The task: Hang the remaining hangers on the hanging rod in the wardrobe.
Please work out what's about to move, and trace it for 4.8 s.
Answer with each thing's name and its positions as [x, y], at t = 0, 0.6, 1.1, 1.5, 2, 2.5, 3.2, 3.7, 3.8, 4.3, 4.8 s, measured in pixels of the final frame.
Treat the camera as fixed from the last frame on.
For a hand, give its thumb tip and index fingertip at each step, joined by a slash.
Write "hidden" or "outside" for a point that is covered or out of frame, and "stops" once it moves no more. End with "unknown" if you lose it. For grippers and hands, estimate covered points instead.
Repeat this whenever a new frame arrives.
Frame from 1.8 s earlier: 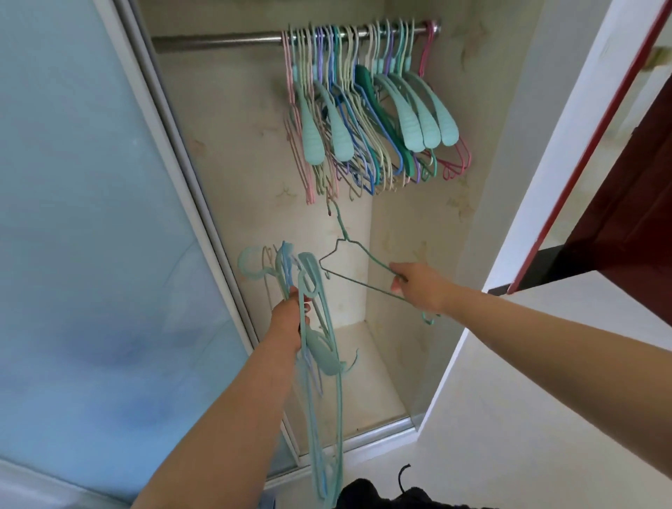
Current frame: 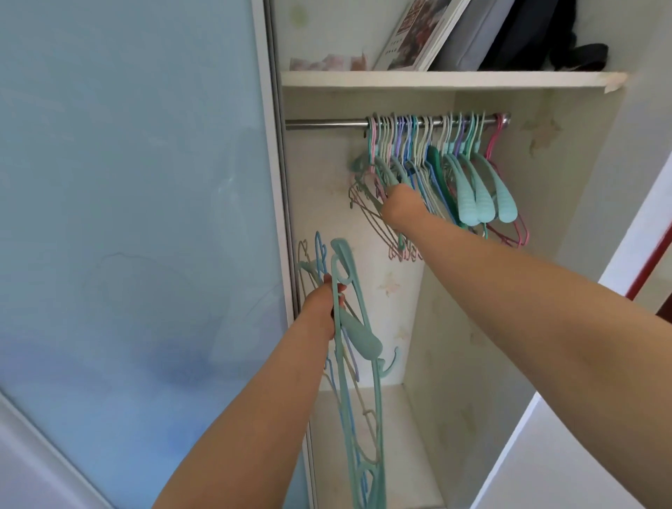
green wire hanger: [376, 199] [372, 215] stops
mint plastic hanger: [357, 367] [382, 333] [428, 345] [444, 348] [393, 361] [404, 367] [402, 358] [363, 303] [351, 284] [340, 168] [372, 179]
mint plastic hanger: [344, 315] [352, 306] [358, 328] [346, 343] [360, 337] [354, 336] [338, 349] [343, 336] [338, 326] [336, 305] [345, 293]
lavender wire hanger: [350, 357] [363, 331] [359, 354] [356, 372] [375, 400] [367, 399] hidden hidden hidden hidden hidden
cream wire hanger: [357, 394] [377, 381] [387, 399] [365, 408] hidden hidden hidden hidden hidden hidden [332, 318]
blue wire hanger: [336, 362] [357, 362] [368, 378] [356, 395] [367, 398] [357, 392] [327, 380] [329, 370] [329, 362] [329, 348] [340, 338]
left hand: [337, 277]/[344, 287] [322, 270]/[339, 281] [333, 295]/[344, 306] [336, 309]/[336, 317] [367, 317]/[373, 321] [353, 315]/[362, 320] [319, 306]/[321, 313] [324, 296]/[319, 283] [321, 286]/[318, 274] [320, 274]/[314, 258] [341, 271]/[341, 256]
right hand: [393, 206]/[393, 204] [401, 337]/[396, 354] [462, 347]/[448, 355] [479, 345]/[465, 355] [421, 375]/[412, 369] [435, 385]/[460, 394] [419, 357]/[425, 372] [370, 307]/[369, 318] [357, 286]/[355, 296] [345, 168]/[338, 178] [378, 191]/[388, 190]

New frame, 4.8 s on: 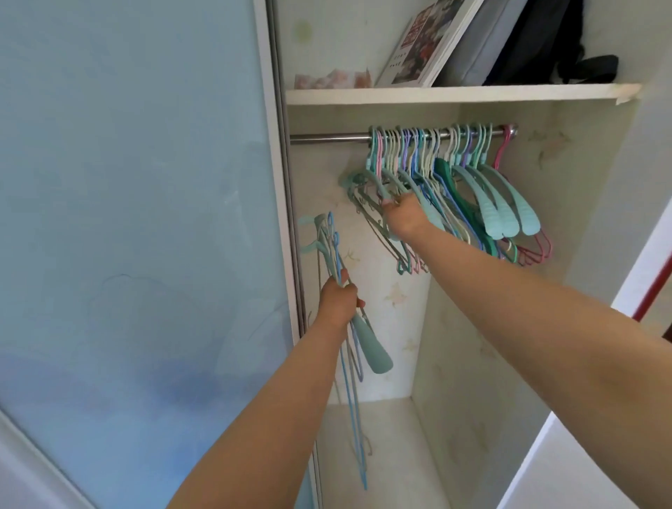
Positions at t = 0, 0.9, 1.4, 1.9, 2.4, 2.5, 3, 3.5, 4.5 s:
mint plastic hanger: [378, 194] [379, 212] stops
mint plastic hanger: [352, 310] [397, 336] [435, 333] [460, 387] [462, 390] [460, 389] [463, 413] [467, 412] [465, 389]
lavender wire hanger: hidden [395, 394] [383, 433] [402, 456] [419, 476] [412, 466] [390, 475] [393, 475] [383, 449]
cream wire hanger: [338, 336] [354, 350] [375, 351] [374, 402] [361, 450] [362, 449] [354, 442] [361, 438] [331, 459]
blue wire hanger: [346, 357] [371, 414] [394, 354] [395, 407] [365, 465] [360, 462] [364, 446] [372, 442] [342, 456]
left hand: [347, 287]/[347, 272] [392, 326]/[398, 339] [393, 369]/[404, 366] [380, 456]/[376, 429] [377, 455]/[384, 433] [371, 451]/[383, 437] [368, 424]/[353, 452] [364, 417]/[361, 439] [358, 419]/[358, 439]
right hand: [384, 206]/[394, 204] [422, 364]/[433, 382] [471, 349]/[495, 366] [499, 387]/[521, 385] [486, 369]/[501, 348] [487, 365]/[500, 348] [483, 367]/[503, 358] [477, 372]/[497, 366] [517, 360]/[546, 380]

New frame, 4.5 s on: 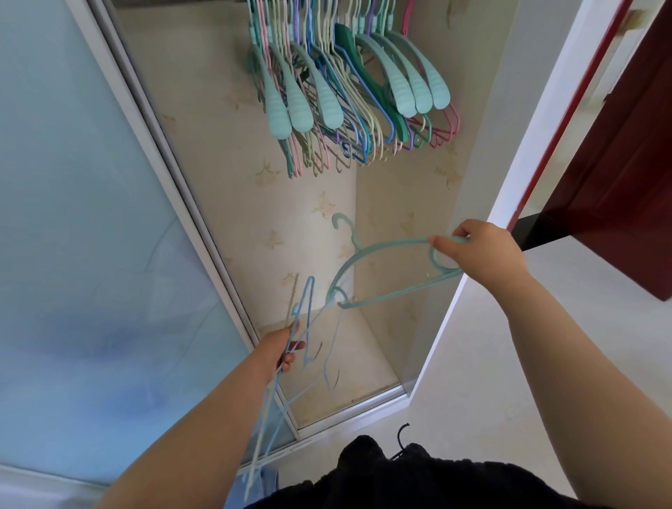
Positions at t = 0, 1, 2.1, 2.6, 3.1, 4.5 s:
mint plastic hanger: [388, 271] [379, 277] [383, 288] [326, 248] [236, 119] [249, 66]
lavender wire hanger: [326, 341] [312, 331] [318, 317] [305, 296] [290, 274] [290, 231]
cream wire hanger: [278, 362] [296, 358] [291, 323] [287, 308] [281, 291] [284, 265]
blue wire hanger: [289, 357] [294, 352] [308, 338] [302, 319] [296, 298] [296, 274]
left hand: [298, 322]/[301, 339] [289, 286]/[298, 313] [288, 298]/[286, 280] unknown
right hand: [431, 234]/[456, 246] [401, 282]/[415, 285] [423, 267]/[439, 278] [386, 225]/[402, 236] [297, 136]/[288, 148] [283, 245]/[301, 266]

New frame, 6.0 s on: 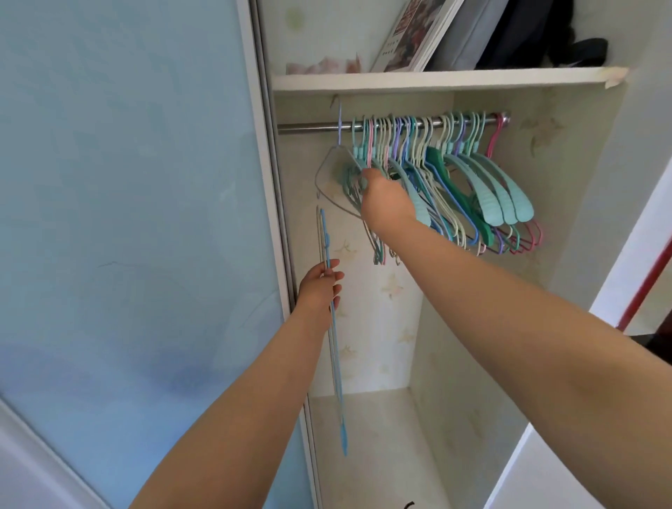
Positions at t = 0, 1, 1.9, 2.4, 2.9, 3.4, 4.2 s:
lavender wire hanger: [338, 180] [353, 214] [353, 214] [353, 214] [353, 214] hidden hidden
cream wire hanger: [328, 315] [369, 345] [404, 378] [357, 349] [334, 208] [349, 203] [356, 194]
blue wire hanger: [333, 331] [369, 367] [390, 371] [338, 382] [325, 363] [310, 286] [332, 171]
left hand: [329, 276]/[339, 263] [325, 299]/[331, 295] [392, 418]/[392, 415] [327, 387]/[336, 382] [329, 364]/[338, 355] [317, 307]/[301, 282] [339, 209]/[330, 187]
right hand: [380, 196]/[369, 173] [374, 374]/[370, 394] [391, 387]/[381, 388] [381, 335]/[372, 330] [360, 224]/[356, 200] [370, 193]/[367, 190] [381, 217]/[374, 208]

